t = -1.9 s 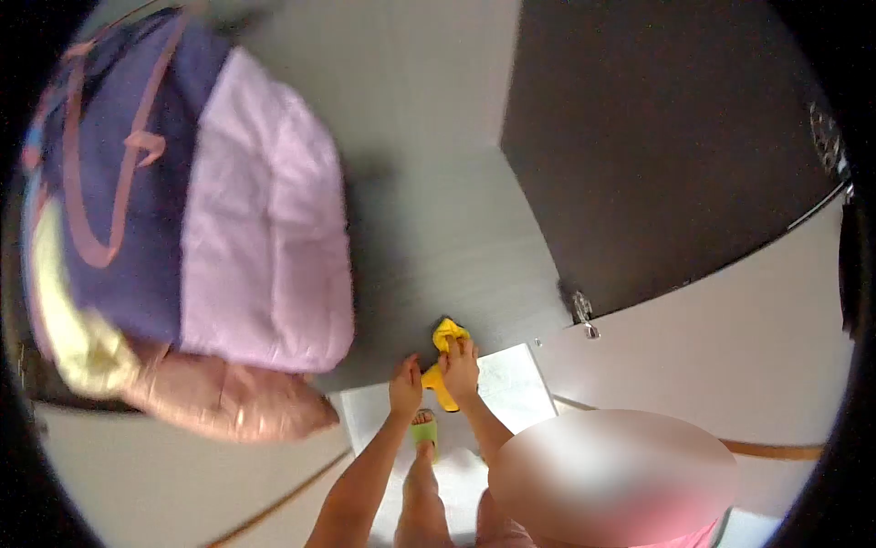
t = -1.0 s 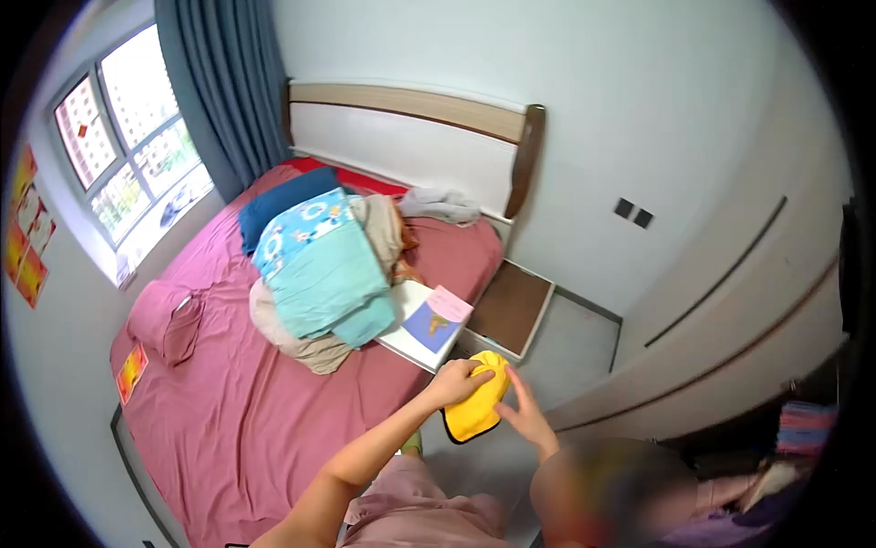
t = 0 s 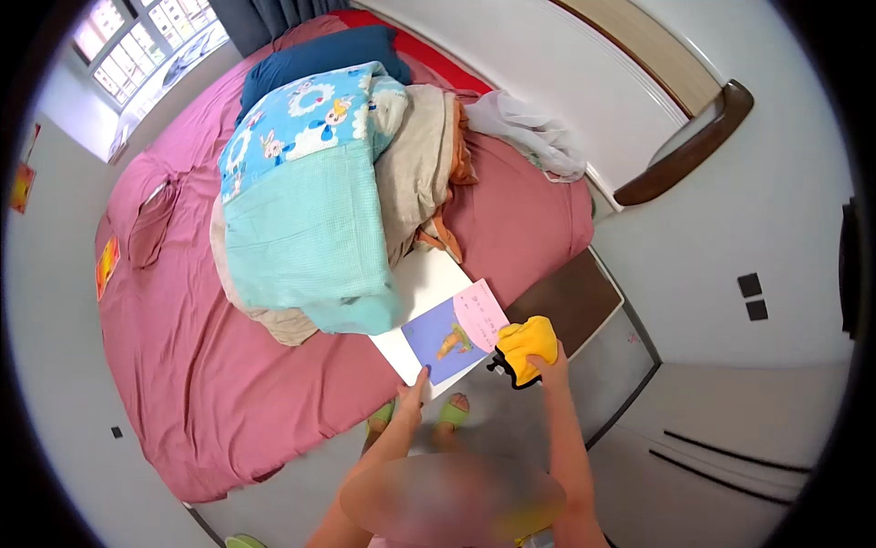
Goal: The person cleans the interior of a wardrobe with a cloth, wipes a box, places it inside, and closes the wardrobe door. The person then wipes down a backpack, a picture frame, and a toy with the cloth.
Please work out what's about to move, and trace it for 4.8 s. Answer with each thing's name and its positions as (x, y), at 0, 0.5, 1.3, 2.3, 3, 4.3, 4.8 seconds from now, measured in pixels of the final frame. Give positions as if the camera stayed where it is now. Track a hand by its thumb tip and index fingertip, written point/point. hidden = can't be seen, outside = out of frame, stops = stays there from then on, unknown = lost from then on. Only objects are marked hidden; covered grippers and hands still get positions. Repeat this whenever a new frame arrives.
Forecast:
yellow cleaning cloth: (526, 349) (490, 338) (564, 353) (373, 354) (411, 328) outside outside
white box with black lettering: (426, 304) (419, 310) (435, 328) (415, 383) (410, 387) (474, 473) (473, 547)
pink and purple book: (456, 332) (442, 333) (553, 307) stops
left hand: (427, 366)/(409, 374) (412, 368)/(401, 377) (424, 374)/(427, 369) (377, 423)/(382, 420) (364, 414)/(372, 411) outside/(404, 534) outside
right hand: (528, 354)/(542, 332) (494, 336)/(499, 319) (566, 359)/(570, 350) (375, 378)/(358, 352) (401, 355)/(400, 329) outside outside

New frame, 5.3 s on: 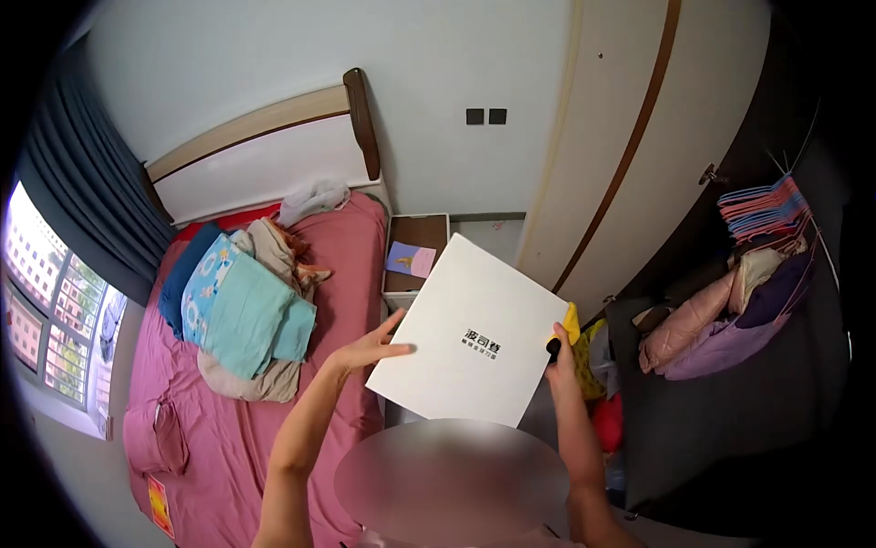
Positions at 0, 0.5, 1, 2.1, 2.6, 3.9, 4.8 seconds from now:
yellow cleaning cloth: (567, 333) (586, 359) (454, 324) (499, 345) (554, 335) (504, 284) (495, 444)
white box with black lettering: (472, 338) (463, 316) (455, 344) (442, 360) (417, 346) (422, 325) (495, 365)
left hand: (407, 348)/(406, 309) (406, 334)/(395, 308) (417, 376)/(400, 331) (419, 383)/(408, 339) (349, 334)/(351, 306) (371, 343)/(402, 340) (418, 355)/(443, 364)
right hand: (553, 321)/(545, 318) (594, 353)/(591, 347) (453, 356)/(458, 317) (494, 368)/(489, 335) (565, 339)/(567, 322) (491, 287)/(505, 240) (504, 436)/(503, 423)

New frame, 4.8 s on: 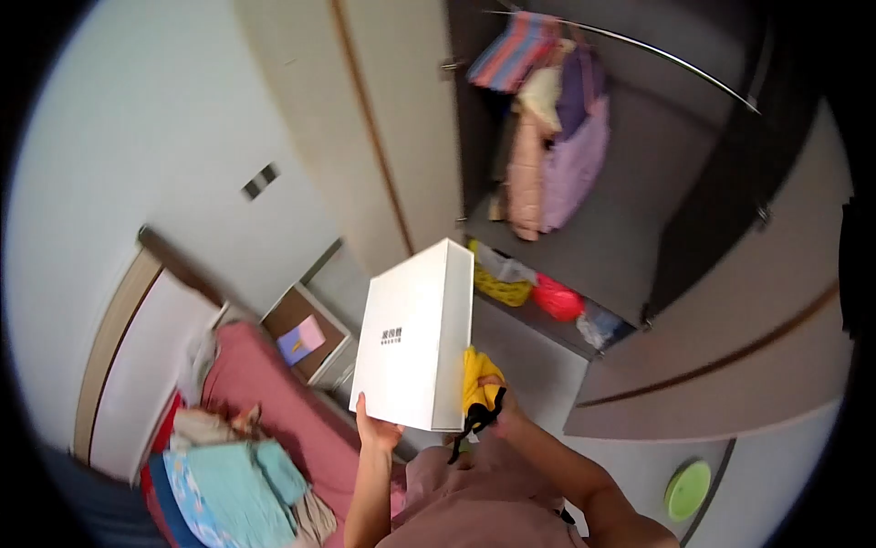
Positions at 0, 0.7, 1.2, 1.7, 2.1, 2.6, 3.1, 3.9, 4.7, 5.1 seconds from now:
yellow cleaning cloth: (480, 388) (633, 342) (631, 305) (634, 301) (644, 288) (606, 362) (507, 357) (717, 455) (659, 404) (654, 343)
white box with black lettering: (415, 338) (613, 256) (633, 232) (631, 241) (633, 235) (633, 235) (633, 235) (633, 235) hidden hidden
wardrobe door with black handle: (739, 322) (739, 322) (739, 322) (739, 322) (739, 322) (739, 322) (739, 322) (832, 283) (764, 190) (710, 139)
left hand: (361, 389)/(385, 378) (586, 260)/(568, 261) (617, 235)/(592, 239) (609, 252)/(587, 252) (626, 235)/(623, 234) (590, 345)/(594, 340) (503, 349)/(499, 333) (766, 396)/(773, 361) (677, 303)/(673, 289) (615, 174)/(611, 164)
right hand: (478, 375)/(469, 369) (649, 335)/(643, 332) (645, 302)/(639, 303) (645, 298)/(638, 299) (653, 291)/(646, 288) (622, 364)/(617, 353) (505, 360)/(518, 322) (720, 457)/(741, 428) (665, 404)/(681, 363) (659, 343)/(675, 317)

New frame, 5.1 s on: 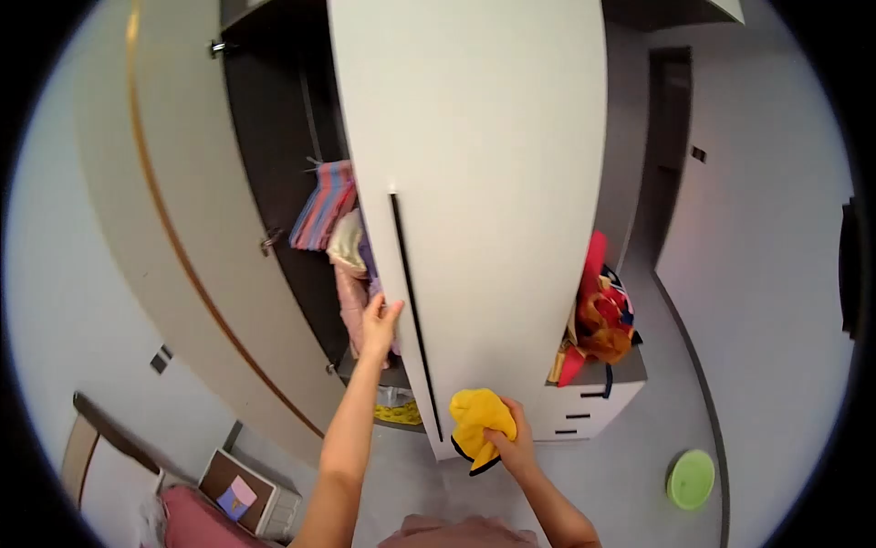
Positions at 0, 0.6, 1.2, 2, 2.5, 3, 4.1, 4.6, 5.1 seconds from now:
yellow cleaning cloth: (480, 427) (493, 427) (554, 440) (689, 407) (685, 350) (671, 322) (588, 457) (586, 463) (621, 450)
wardrobe door with black handle: (479, 219) (483, 236) (481, 241) (525, 224) stops
bouquet in red and gold wrapping: (597, 315) (597, 315) (597, 315) (597, 315) (590, 302) (576, 308) (523, 520) (537, 520) (564, 509)
left hand: (398, 298)/(396, 290) (400, 272)/(399, 271) (408, 294)/(390, 287) (602, 386)/(595, 375) (610, 330)/(580, 350) (577, 342)/(570, 334) (550, 537)/(544, 531) (545, 538)/(542, 532) (592, 521)/(589, 520)
right hand: (486, 426)/(496, 396) (497, 427)/(513, 404) (560, 440)/(573, 416) (695, 405)/(699, 387) (689, 348)/(686, 334) (674, 318)/(664, 307) (591, 454)/(576, 449) (588, 461)/(575, 455) (624, 445)/(605, 441)

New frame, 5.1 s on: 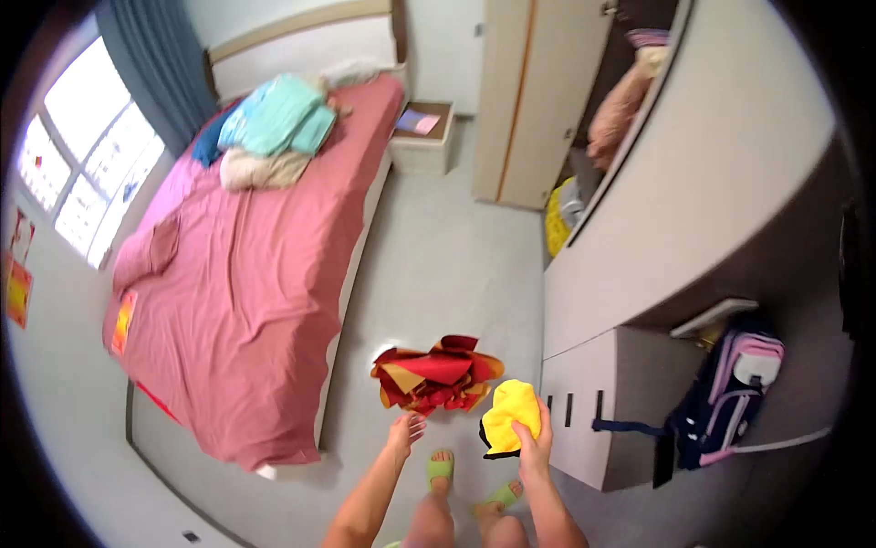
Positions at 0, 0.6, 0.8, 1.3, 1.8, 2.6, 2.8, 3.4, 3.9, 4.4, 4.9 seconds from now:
yellow cleaning cloth: (509, 418) (726, 471) (745, 478) (746, 440) (742, 384) (759, 379) (775, 403) hidden outside (112, 405) (141, 333)
navy and pink backpack: (725, 395) (725, 395) (725, 395) (725, 395) (721, 393) (713, 391) (725, 400) (749, 409) (342, 397) (205, 355) (190, 337)
black smartphone: (664, 459) (664, 459) (664, 459) (661, 480) (660, 465) (654, 457) (664, 455) hidden hidden hidden (166, 369)
left hand: (411, 409)/(414, 410) (723, 401)/(713, 386) (717, 391)/(692, 365) (658, 439)/(636, 439) (655, 424)/(652, 418) (666, 421)/(666, 420) (679, 428)/(681, 413) (704, 464)/(708, 446) (267, 515)/(246, 495) (163, 417)/(158, 408) (155, 355)/(141, 356)
right hand: (516, 420)/(532, 393) (731, 475)/(743, 456) (748, 481)/(756, 467) (751, 432)/(763, 407) (747, 350)/(752, 318) (766, 356)/(773, 347) (783, 385)/(787, 383) unknown

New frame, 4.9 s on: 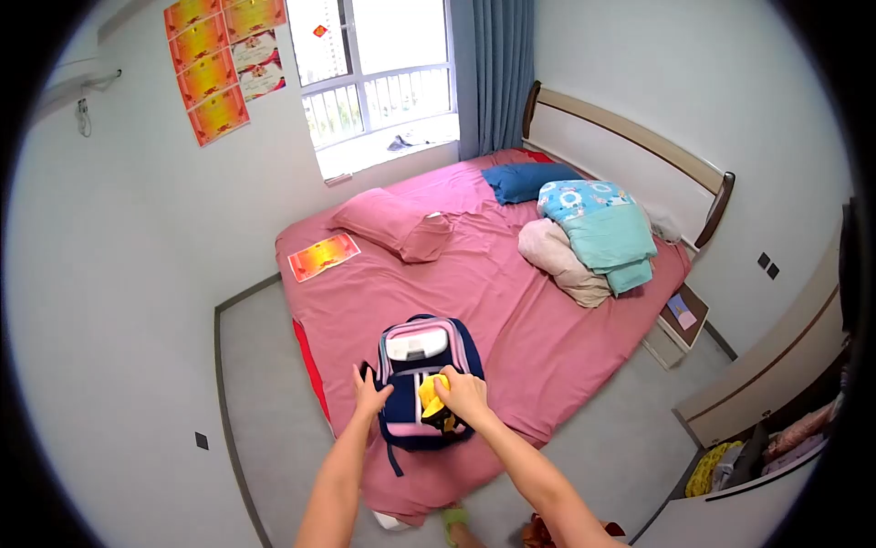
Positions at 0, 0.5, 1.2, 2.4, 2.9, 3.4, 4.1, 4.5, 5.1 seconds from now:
yellow cleaning cloth: (434, 399) (564, 463) hidden hidden hidden hidden hidden hidden hidden
left hand: (392, 384)/(367, 363) (537, 441)/(543, 434) unknown
right hand: (436, 376)/(444, 374) (587, 440)/(588, 434) unknown

